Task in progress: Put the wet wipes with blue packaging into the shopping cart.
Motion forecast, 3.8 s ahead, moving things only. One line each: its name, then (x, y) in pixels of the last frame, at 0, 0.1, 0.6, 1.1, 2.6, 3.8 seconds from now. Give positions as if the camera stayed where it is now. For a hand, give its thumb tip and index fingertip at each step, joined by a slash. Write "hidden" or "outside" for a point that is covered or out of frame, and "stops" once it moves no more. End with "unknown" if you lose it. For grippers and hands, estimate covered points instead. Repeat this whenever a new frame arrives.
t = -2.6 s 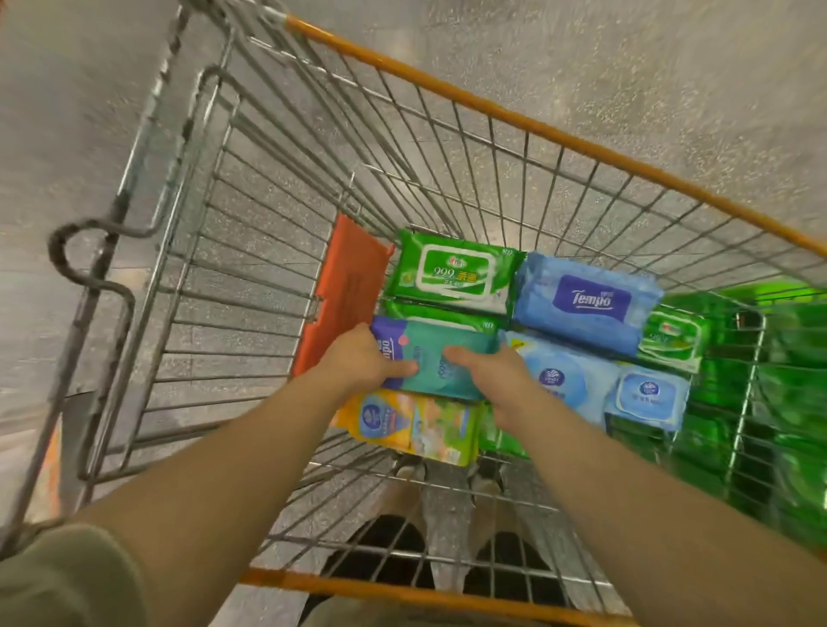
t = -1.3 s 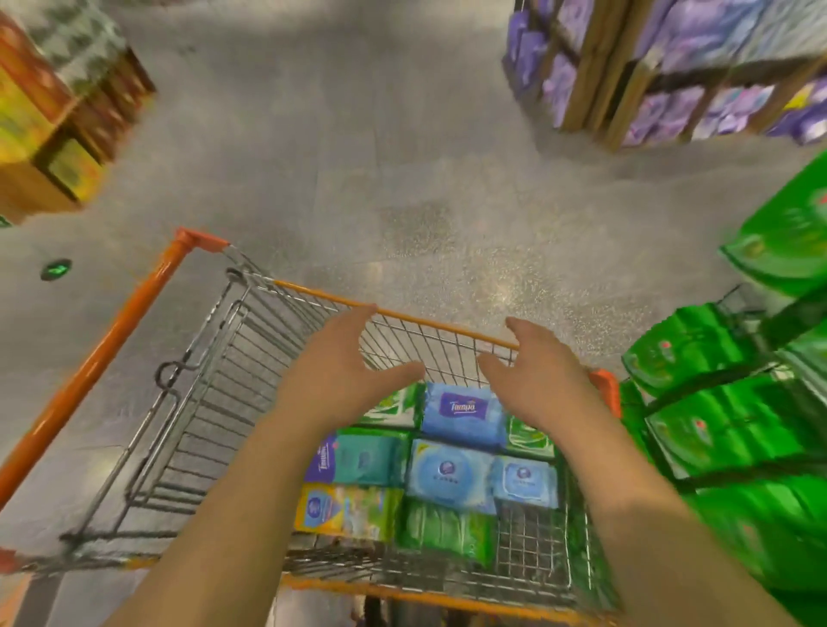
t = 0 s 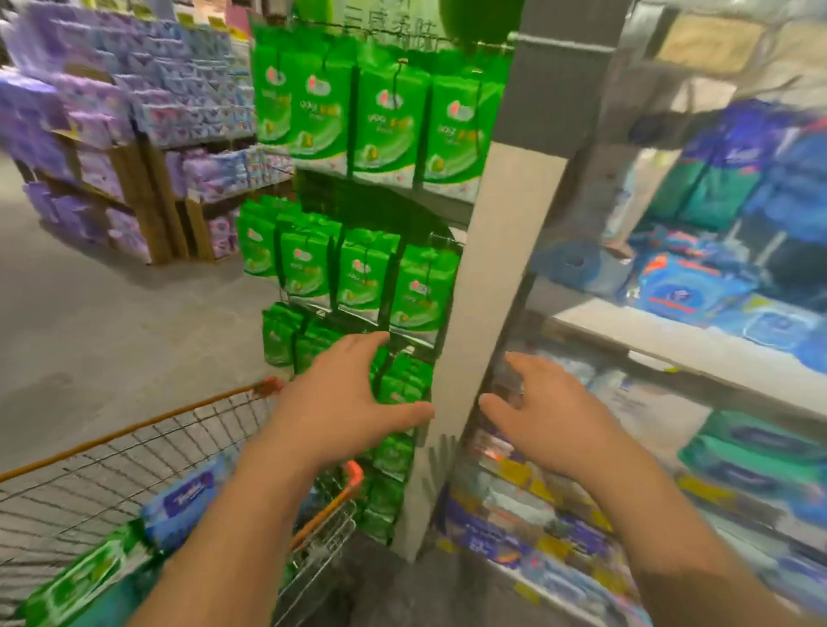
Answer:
bunch of blue Vinda wipes packs: (795, 181) (795, 181) (795, 181) (795, 181) outside outside
left hand: (432, 409)/(386, 323) (527, 425)/(470, 332) outside outside outside outside
right hand: (469, 392)/(493, 354) (568, 414)/(586, 373) outside outside outside unknown

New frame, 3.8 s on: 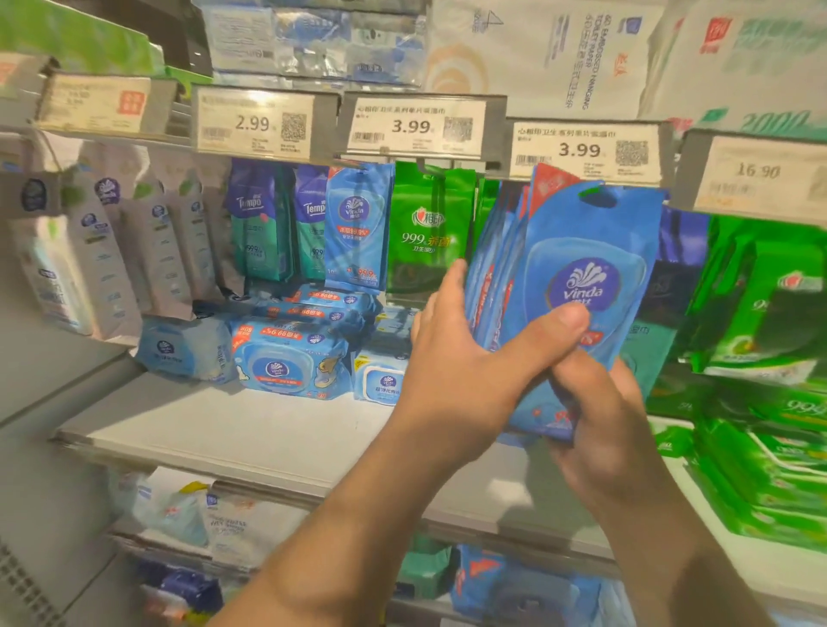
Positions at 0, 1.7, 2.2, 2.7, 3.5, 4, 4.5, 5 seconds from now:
bunch of blue Vinda wipes packs: (575, 304) outside outside outside outside outside outside outside

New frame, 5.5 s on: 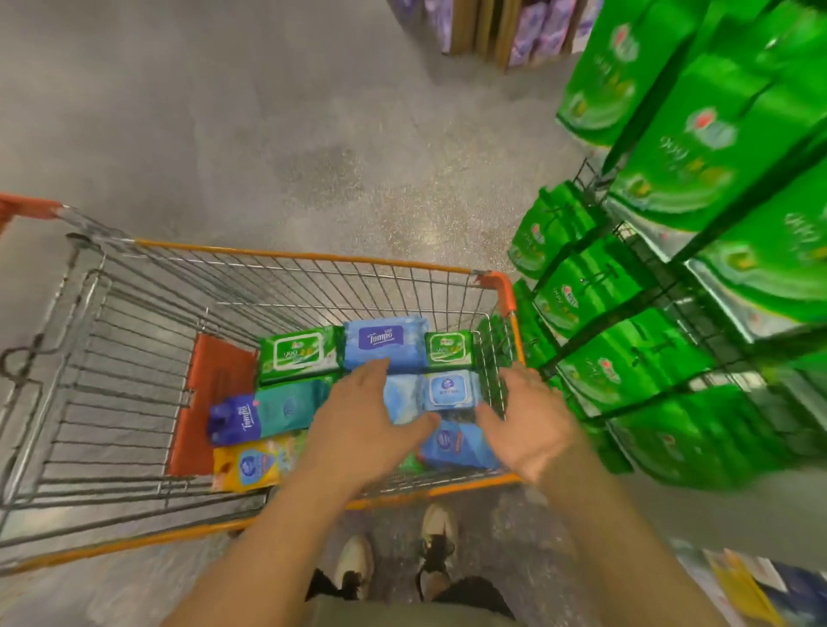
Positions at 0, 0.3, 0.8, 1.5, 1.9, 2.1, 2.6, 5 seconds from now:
left hand: (438, 414)/(388, 357) (444, 443)/(405, 338) outside/(610, 497) unknown
right hand: (480, 402)/(503, 367) (504, 424)/(546, 384) outside unknown

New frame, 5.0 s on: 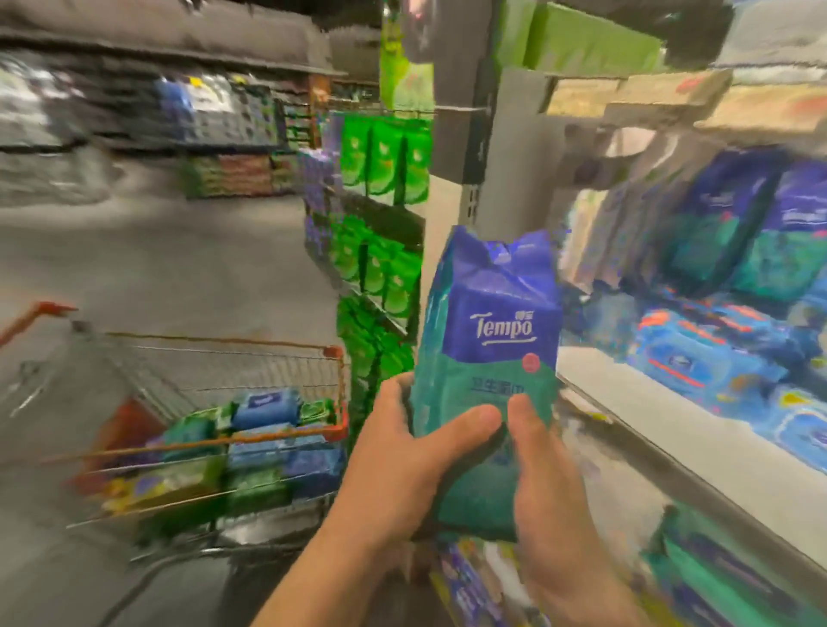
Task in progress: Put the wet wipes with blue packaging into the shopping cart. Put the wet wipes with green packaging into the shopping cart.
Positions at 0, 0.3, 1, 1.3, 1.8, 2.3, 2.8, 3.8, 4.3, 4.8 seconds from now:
purple and teal Tempo wipes pack: hidden hidden hidden (208, 313) (184, 358) (180, 404) (172, 398) (150, 360) (150, 360) hidden

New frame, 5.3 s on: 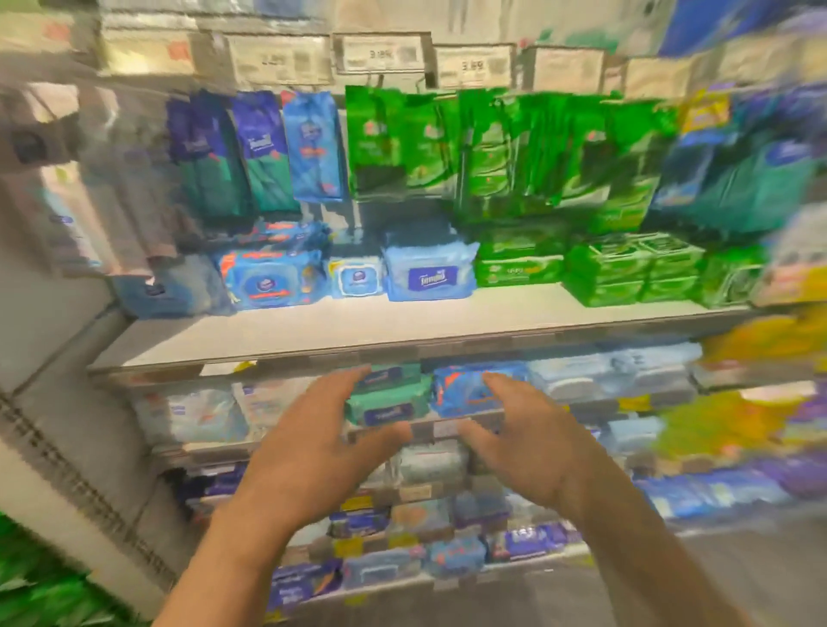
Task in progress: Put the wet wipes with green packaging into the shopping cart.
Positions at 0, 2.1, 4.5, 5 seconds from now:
bunch of green wipes packs: (584, 153) (588, 158) outside outside
left hand: (413, 429)/(375, 360) (613, 144)/(550, 129) outside outside
right hand: (463, 420)/(481, 382) (585, 182)/(579, 179) outside outside

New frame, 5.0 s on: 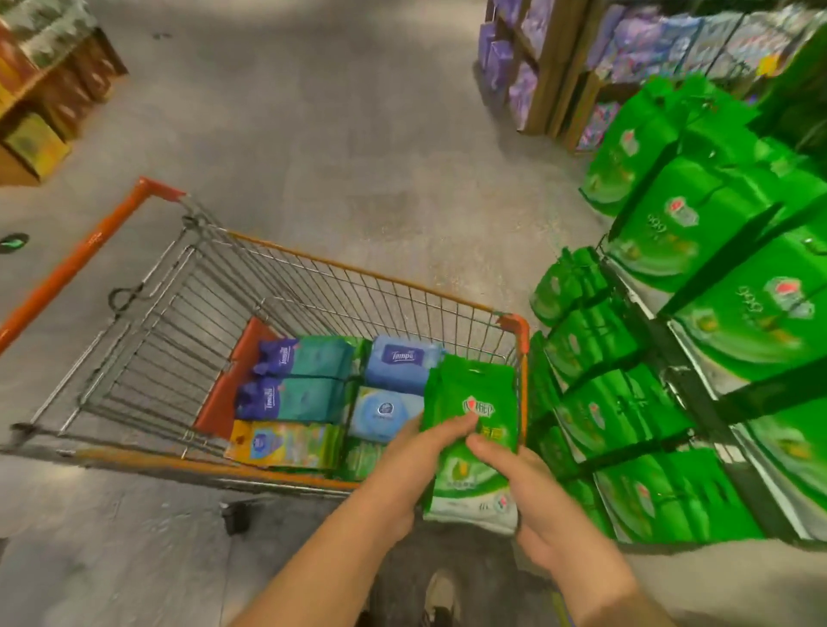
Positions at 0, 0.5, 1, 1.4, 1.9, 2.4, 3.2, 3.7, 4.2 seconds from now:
bunch of green wipes packs: (472, 442) (458, 380) (456, 381) (453, 375) (451, 373) (451, 373) (451, 373) (451, 373) hidden
left hand: (480, 425)/(475, 419) (457, 366)/(464, 375) (452, 372)/(455, 379) (448, 368)/(449, 376) (445, 355)/(422, 344) (453, 369)/(402, 324) outside/(590, 568) unknown
right hand: (460, 440)/(456, 437) (446, 387)/(453, 381) (447, 382)/(457, 374) (447, 375)/(460, 378) (467, 362)/(479, 361) (482, 348)/(505, 329) outside unknown

